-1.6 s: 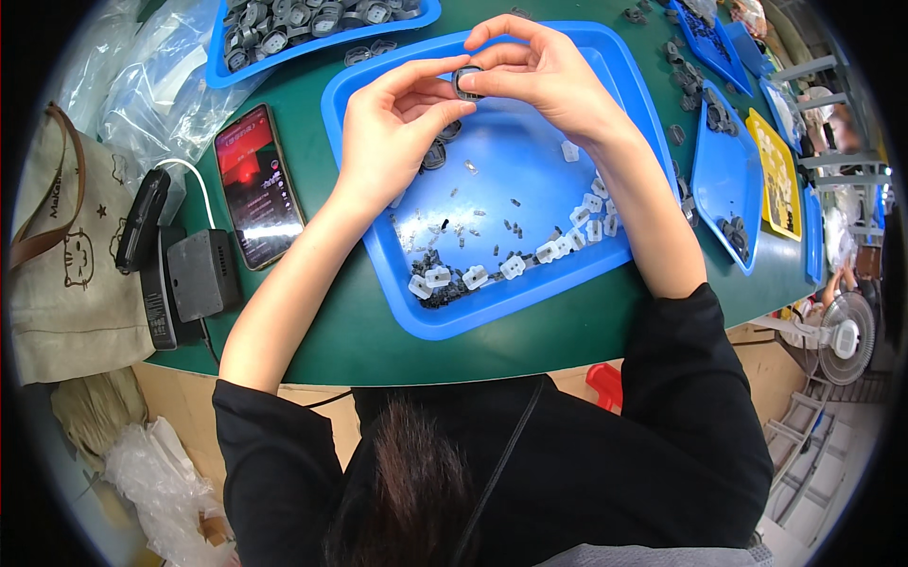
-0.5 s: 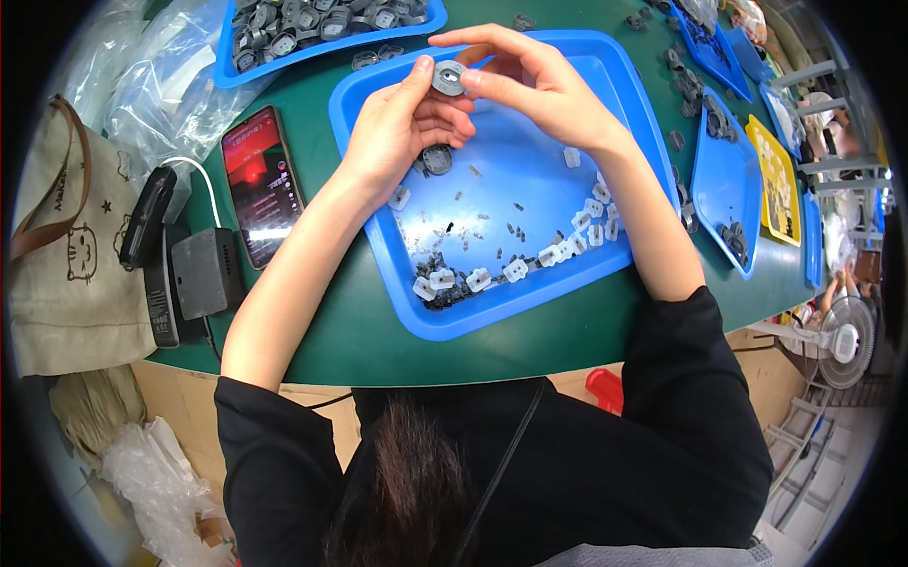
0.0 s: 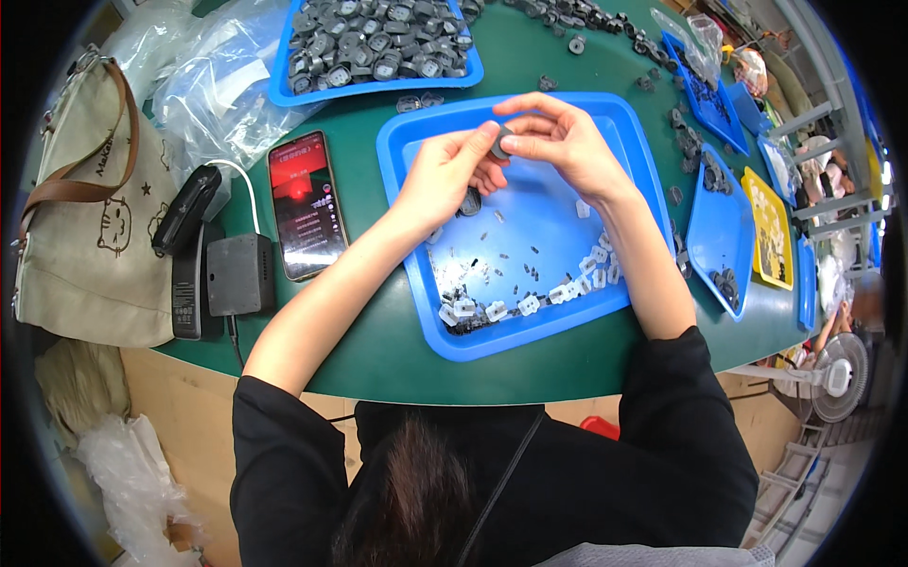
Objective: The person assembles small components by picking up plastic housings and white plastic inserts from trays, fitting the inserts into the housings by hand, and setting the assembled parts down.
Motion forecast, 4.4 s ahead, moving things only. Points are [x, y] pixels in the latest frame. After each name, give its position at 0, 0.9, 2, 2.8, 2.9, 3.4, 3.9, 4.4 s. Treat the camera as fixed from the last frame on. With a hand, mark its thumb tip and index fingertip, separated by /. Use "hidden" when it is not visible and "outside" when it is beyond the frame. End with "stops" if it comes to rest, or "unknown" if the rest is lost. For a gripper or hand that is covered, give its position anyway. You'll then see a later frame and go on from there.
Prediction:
dark gray plastic housing: hidden hidden [503, 154] [501, 149] [496, 149] [502, 156] [484, 137] [480, 127]
dark gray plastic housing: [468, 203] [468, 203] [468, 203] [468, 203] [468, 203] [452, 268] [454, 282] [454, 282]
white plastic insert: hidden hidden hidden hidden hidden [609, 171] [504, 128] [496, 132]
left hand: [491, 124]/[505, 161] [510, 200]/[517, 180] [502, 165]/[505, 140] [502, 164]/[505, 133] [499, 167]/[499, 135] [498, 170]/[513, 138] [488, 156]/[485, 122] [485, 146]/[478, 110]
right hand: [507, 145]/[497, 115] outside [664, 172]/[665, 147] [665, 166]/[674, 153] [640, 198]/[640, 180] [615, 179]/[606, 159] [513, 130]/[503, 112] [506, 142]/[496, 120]

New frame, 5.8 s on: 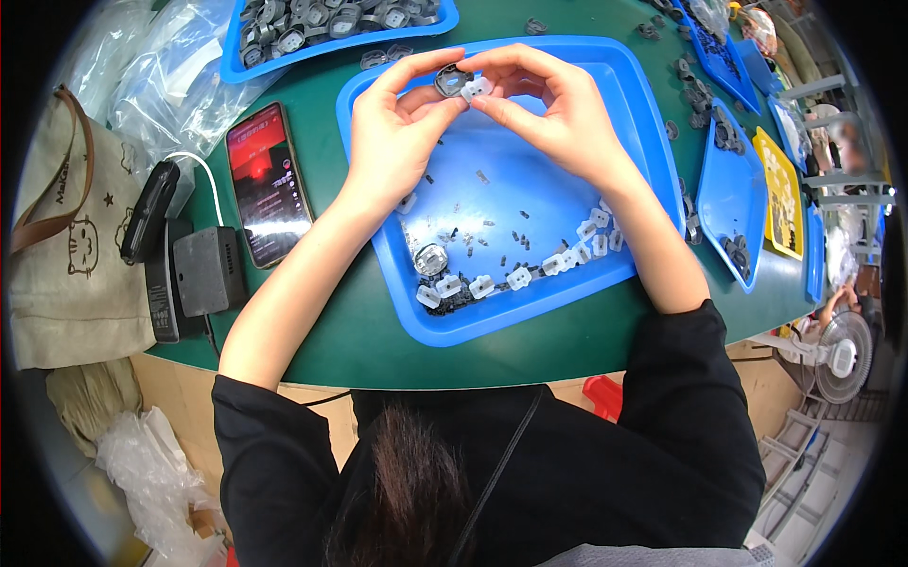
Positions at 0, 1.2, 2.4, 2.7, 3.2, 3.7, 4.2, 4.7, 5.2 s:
dark gray plastic housing: [453, 81] [468, 88] [478, 86] [463, 80] [456, 82] [452, 94] [452, 93] [450, 97] [460, 93]
white plastic insert: [477, 89] [468, 85] [477, 86] [463, 80] [456, 82] [453, 94] [452, 93] [450, 97] [460, 93]
left hand: [463, 102]/[460, 56] [446, 78]/[476, 63] [456, 85]/[477, 64] [444, 80]/[462, 56] [448, 80]/[459, 56] [442, 86]/[450, 73] [447, 88]/[453, 76] [455, 92]/[456, 79] [448, 82]/[456, 74]
right hand: [485, 97]/[469, 72] [487, 86]/[485, 72] [485, 85]/[496, 71] [487, 108]/[480, 80] [479, 126]/[471, 79] [470, 114]/[459, 71] [470, 115]/[458, 73] [467, 118]/[457, 79] [474, 110]/[463, 73]

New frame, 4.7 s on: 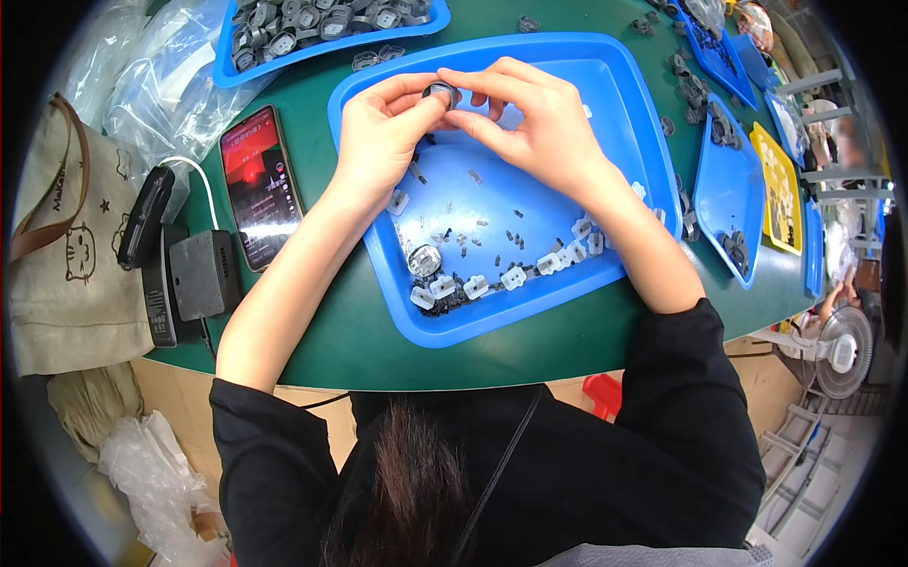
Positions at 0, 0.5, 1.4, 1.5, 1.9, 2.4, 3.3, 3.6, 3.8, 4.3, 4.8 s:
dark gray plastic housing: [441, 96] [450, 92] [473, 88] [475, 93] [470, 92] [505, 61] hidden hidden hidden hidden hidden
dark gray plastic housing: hidden hidden hidden hidden hidden hidden hidden hidden hidden [662, 126] [682, 140]
left hand: [446, 92]/[447, 79] [439, 82]/[447, 74] [446, 76]/[469, 85] [446, 80]/[466, 92] [447, 76]/[471, 93] [444, 75]/[461, 91] [473, 95]/[481, 114] [457, 96]/[463, 115] [467, 100]/[469, 113] [498, 159]/[495, 145] [599, 224]/[615, 202]
right hand: [458, 117]/[447, 78] [465, 110]/[454, 72] [478, 81]/[474, 86] [477, 74]/[478, 96] [469, 88]/[475, 102] [499, 61]/[494, 63] outside outside outside [666, 149]/[667, 112] [681, 152]/[677, 129]

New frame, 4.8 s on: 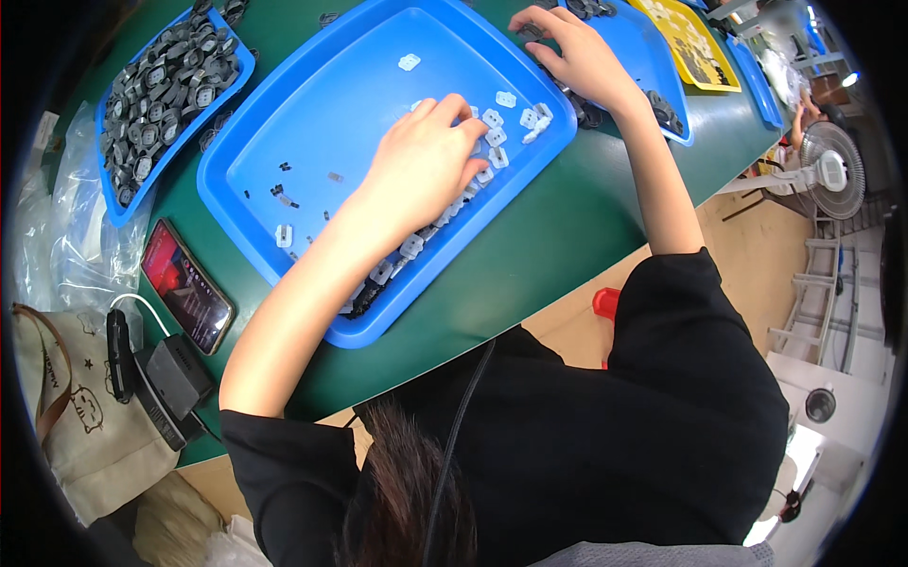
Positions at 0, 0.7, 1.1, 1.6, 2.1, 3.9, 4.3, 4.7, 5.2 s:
dark gray plastic housing: [531, 34] [466, 29] [296, 113] [265, 123] [272, 125] [272, 135] [268, 131] [267, 131] [268, 123]
white plastic insert: hidden [446, 130] [276, 124] [264, 125] [268, 124] [268, 99] [265, 125] [277, 117] [262, 112]
left hand: [474, 159]/[479, 130] [437, 136]/[444, 114] [272, 129]/[277, 115] [257, 135]/[267, 123] [281, 139]/[265, 112] [288, 143]/[271, 112] [282, 145]/[257, 110] [281, 144]/[254, 111] [257, 140]/[263, 100]
right hand: [537, 45]/[519, 26] [483, 43]/[453, 6] [319, 121]/[283, 97] [283, 132]/[251, 117] [271, 115]/[270, 111] [276, 88]/[268, 87] [282, 117]/[267, 115] stops

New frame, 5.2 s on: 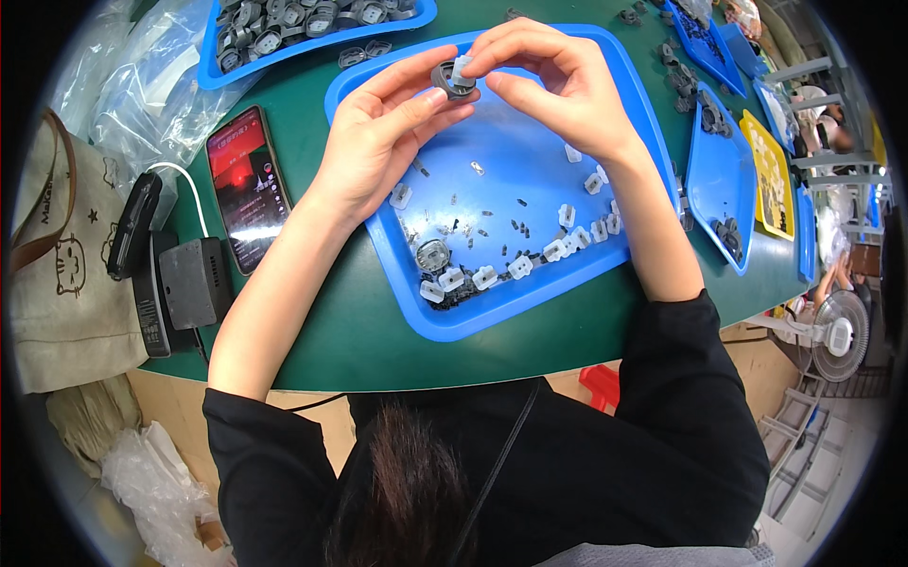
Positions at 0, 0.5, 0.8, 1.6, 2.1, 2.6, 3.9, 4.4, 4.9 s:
dark gray plastic housing: [454, 81] [453, 83] [444, 79] [435, 87] [430, 95] [429, 93] [441, 92] [469, 90] [465, 76]
white plastic insert: [463, 68] [455, 80] [448, 78] [436, 89] [432, 97] [430, 95] [441, 93] hidden hidden
left hand: [440, 91]/[454, 55] [427, 78]/[455, 55] [420, 79]/[442, 49] [423, 83]/[436, 61] [424, 83]/[436, 70] [427, 84]/[435, 70] [427, 85]/[440, 76] [435, 70]/[471, 93] [436, 66]/[461, 86]
right hand: [485, 84]/[472, 72] [470, 89]/[463, 66] [465, 86]/[465, 65] [455, 88]/[454, 56] [448, 100]/[444, 73] [455, 104]/[443, 74] [464, 98]/[438, 73] [464, 73]/[461, 88] [464, 52]/[461, 83]

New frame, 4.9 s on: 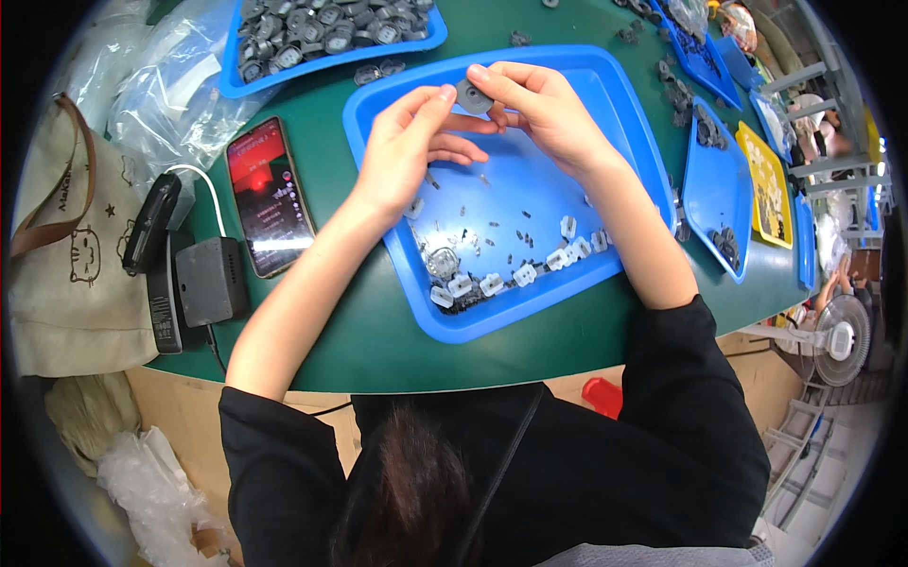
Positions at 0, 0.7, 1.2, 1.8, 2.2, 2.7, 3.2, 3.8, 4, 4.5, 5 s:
dark gray plastic housing: [474, 95] outside hidden hidden hidden hidden hidden hidden hidden hidden hidden
white plastic insert: hidden hidden hidden hidden hidden [530, 138] [509, 151] [505, 137] [502, 129] [452, 81] [460, 97]
dark gray plastic housing: hidden hidden hidden hidden hidden hidden hidden [645, 106] [646, 100] [539, 95] [465, 132]
left hand: [448, 85]/[471, 104] [472, 119]/[482, 130] [474, 132]/[478, 133] [583, 216]/[612, 196] [581, 196]/[596, 186] [527, 151]/[536, 130] [509, 165]/[519, 145] [504, 153]/[510, 124] [503, 149]/[506, 121] [461, 92]/[452, 76] [464, 109]/[452, 80]
right hand: [474, 73]/[470, 101] outside [644, 56]/[640, 45] [689, 209]/[686, 188] [696, 203]/[695, 188] [618, 231]/[611, 206] [683, 128]/[679, 91] [635, 108]/[627, 77] [638, 116]/[630, 87] [553, 112]/[531, 79] [473, 111]/[468, 84]

